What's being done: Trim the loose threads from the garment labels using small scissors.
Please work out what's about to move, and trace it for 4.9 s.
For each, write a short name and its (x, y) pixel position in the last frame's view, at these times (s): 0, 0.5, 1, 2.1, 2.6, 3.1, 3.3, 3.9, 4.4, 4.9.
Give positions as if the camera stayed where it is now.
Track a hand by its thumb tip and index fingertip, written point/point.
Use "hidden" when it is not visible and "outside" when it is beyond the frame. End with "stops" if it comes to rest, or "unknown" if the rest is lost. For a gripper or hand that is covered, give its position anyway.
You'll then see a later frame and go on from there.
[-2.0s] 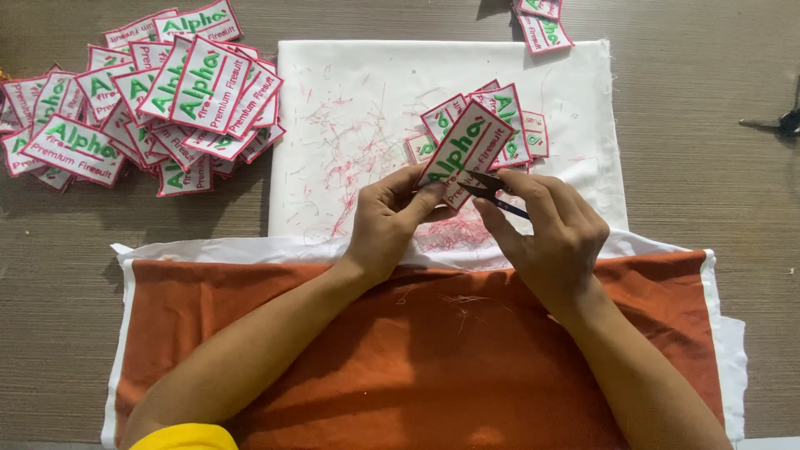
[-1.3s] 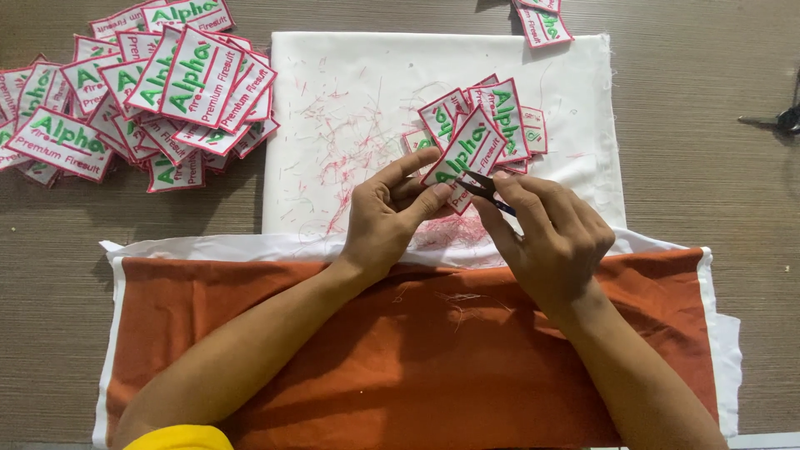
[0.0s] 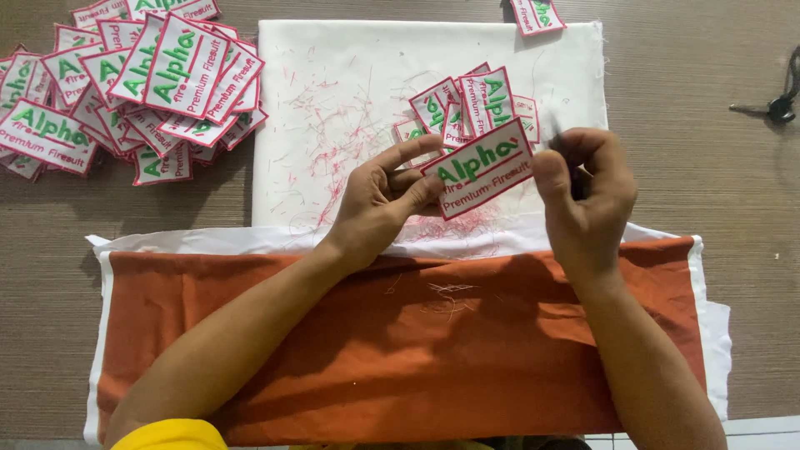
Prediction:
red-bordered Alpha label: (480, 167) (471, 179) (466, 179) (459, 156) (460, 154) (463, 159) (464, 161) (467, 163) (453, 213) (454, 195)
small black thread snips: (565, 156) (546, 158) (547, 163) (496, 184) (483, 188) (485, 196) (497, 193) (490, 205) (518, 202) (481, 195)
left hand: (440, 179)/(440, 138) (457, 201)/(455, 163) (457, 200)/(455, 165) (443, 178)/(448, 168) (441, 180)/(446, 166) (445, 186)/(451, 175) (440, 184)/(452, 173) (443, 183)/(453, 175) (438, 181)/(445, 164) (437, 179)/(439, 163)
right hand: (552, 153)/(557, 147) (483, 187)/(518, 150) (480, 182)/(520, 167) (472, 188)/(497, 178) (460, 187)/(484, 178) (463, 193)/(483, 193) (472, 193)/(499, 193) (462, 199)/(486, 207) (471, 215)/(508, 213) (461, 196)/(490, 200)

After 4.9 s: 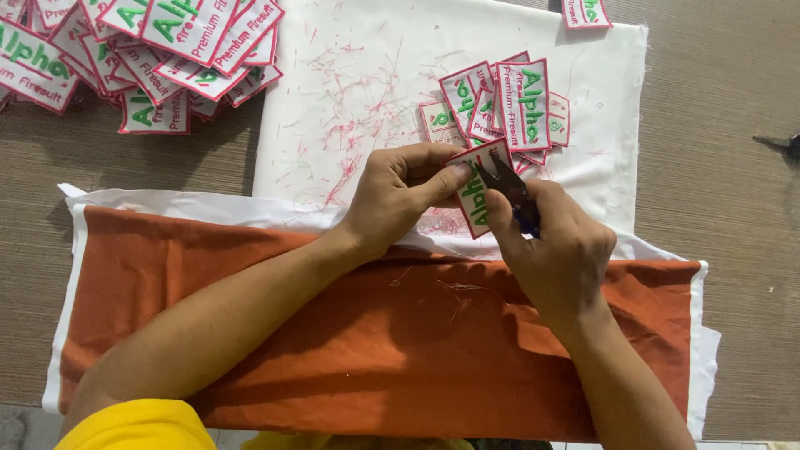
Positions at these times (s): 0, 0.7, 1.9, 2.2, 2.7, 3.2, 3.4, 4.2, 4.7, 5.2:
red-bordered Alpha label: (485, 188) (488, 194) (470, 206) (469, 214) (467, 217) (467, 227) (463, 220) (467, 213) (484, 174) (485, 163)
small black thread snips: (514, 191) (517, 191) (542, 195) (520, 198) (536, 200) (547, 187) (548, 203) (556, 198) (572, 179) (593, 169)
left hand: (471, 169)/(474, 151) (476, 176)/(482, 158) (466, 165)/(475, 156) (467, 176)/(478, 166) (466, 177)/(479, 167) (473, 188)/(485, 178) (466, 179)/(478, 169) (468, 178)/(478, 159) (483, 195)/(492, 174) (483, 186)/(489, 169)
right hand: (494, 190)/(521, 198) (499, 184)/(513, 200) (523, 189)/(536, 196) (499, 195)/(523, 201) (509, 198)/(538, 202) (531, 189)/(538, 166) (518, 204)/(547, 189) (530, 205)/(536, 197) (548, 167)/(529, 177) (567, 159)/(539, 173)

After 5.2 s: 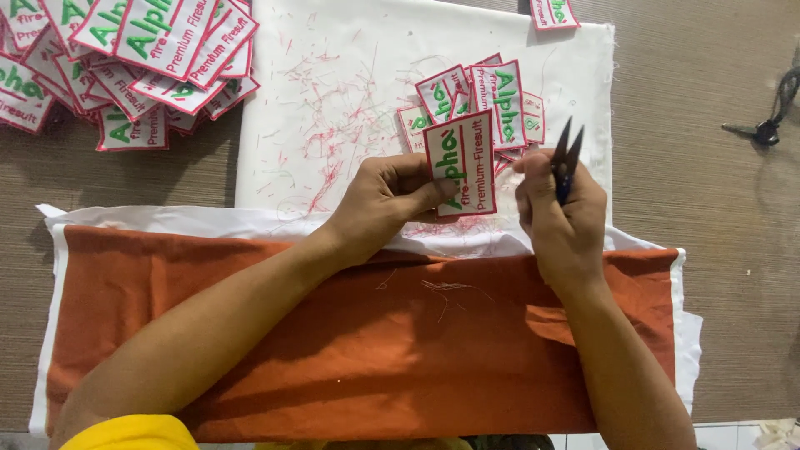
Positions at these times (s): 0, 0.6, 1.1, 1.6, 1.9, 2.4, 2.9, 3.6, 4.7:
red-bordered Alpha label: (461, 164) (468, 152) (475, 160) (468, 153) (475, 156) (476, 157) (480, 155) (413, 148) (413, 151)
small black thread snips: (565, 165) (545, 198) (586, 203) (508, 188) (501, 194) (495, 196) (502, 208) (504, 190) (501, 195)
left hand: (460, 187)/(466, 170) (462, 187)/(469, 178) (462, 192)/(470, 187) (453, 196)/(467, 182) (448, 192)/(462, 177) (449, 203)/(469, 172) (446, 187)/(466, 159) (441, 184)/(445, 163) (455, 192)/(450, 165)
right hand: (539, 157)/(515, 171) (505, 170)/(516, 164) (567, 181)/(531, 217) (485, 191)/(512, 168) (484, 197)/(519, 182) (479, 206)/(508, 180) (480, 214)/(512, 202) (485, 197)/(509, 179) (481, 190)/(499, 186)

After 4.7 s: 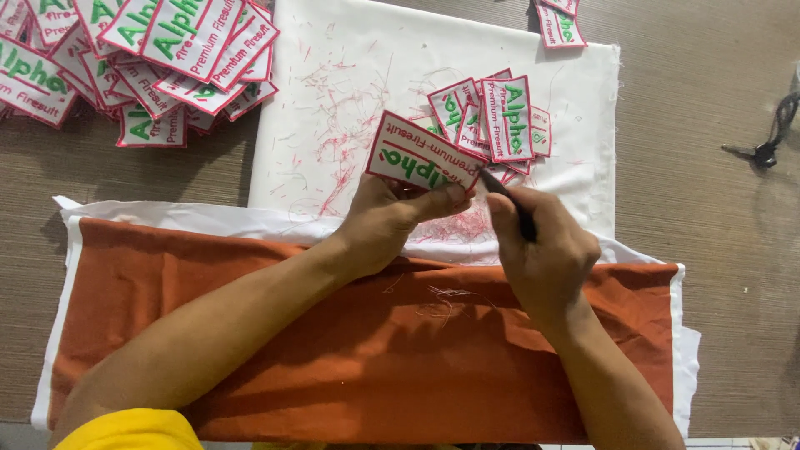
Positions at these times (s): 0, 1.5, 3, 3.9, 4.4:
red-bordered Alpha label: (425, 156) (439, 151) (469, 160) (471, 165) (473, 166)
left hand: (465, 197)/(461, 171) (462, 192)/(459, 173) (457, 192)/(463, 181) (455, 193)/(460, 195) (462, 193)/(466, 196)

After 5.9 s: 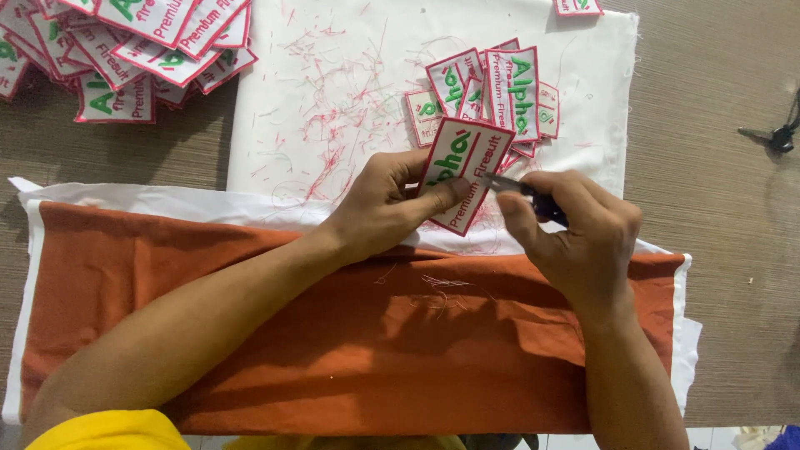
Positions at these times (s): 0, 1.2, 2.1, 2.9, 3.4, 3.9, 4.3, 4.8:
red-bordered Alpha label: (464, 175) (476, 171) (475, 148) (486, 149) (483, 144) (467, 126) (501, 184) (487, 175)
small black thread snips: (530, 196) (541, 192) (520, 185) (521, 188) (525, 168) (516, 199) (547, 203) (520, 179)
left hand: (462, 189)/(477, 174) (472, 186)/(484, 183) (458, 154)/(482, 157) (463, 159)/(493, 170) (453, 160)/(484, 166) (450, 156)/(471, 160) (477, 194)/(487, 193) (463, 183)/(471, 176)
right hand: (505, 194)/(525, 186) (506, 176)/(505, 182) (486, 198)/(479, 193) (491, 210)/(485, 191) (525, 186)/(511, 179) (492, 199)/(520, 193) (517, 182)/(513, 191) (509, 189)/(542, 158)

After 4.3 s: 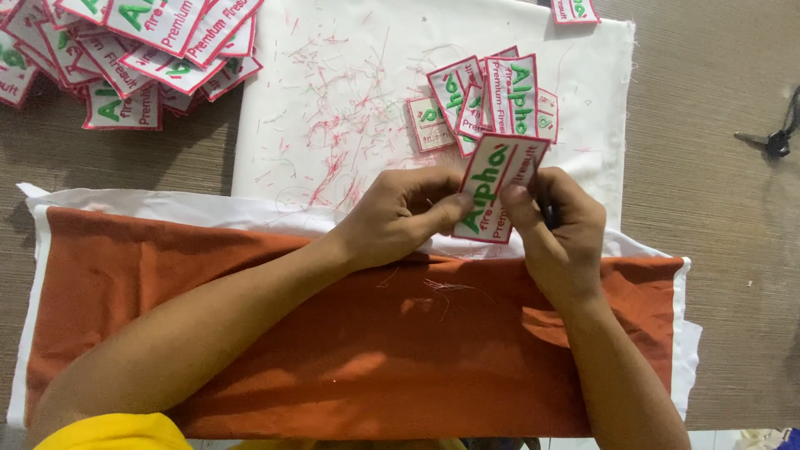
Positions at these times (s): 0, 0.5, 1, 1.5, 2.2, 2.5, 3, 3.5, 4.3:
red-bordered Alpha label: (499, 188) (486, 179) (483, 169) (484, 167) (490, 168) (496, 167) (488, 162) (491, 166) (494, 187)
small black thread snips: (545, 206) (518, 183) (511, 195) (511, 192) (507, 193) (525, 192) (512, 195) (504, 198) (537, 184)
left hand: (476, 198)/(486, 197) (462, 187)/(469, 180) (458, 181)/(469, 169) (457, 190)/(469, 153) (459, 189)/(467, 150) (461, 184)/(464, 140) (459, 185)/(461, 140) (459, 186)/(465, 144) (459, 206)/(474, 159)
right hand: (515, 185)/(511, 195) (507, 193)/(539, 162) (499, 195)/(531, 187) (500, 187)/(531, 183) (495, 192)/(530, 186) (504, 195)/(540, 184) (495, 192)/(531, 187) (489, 195)/(521, 188) (519, 181)/(560, 178)

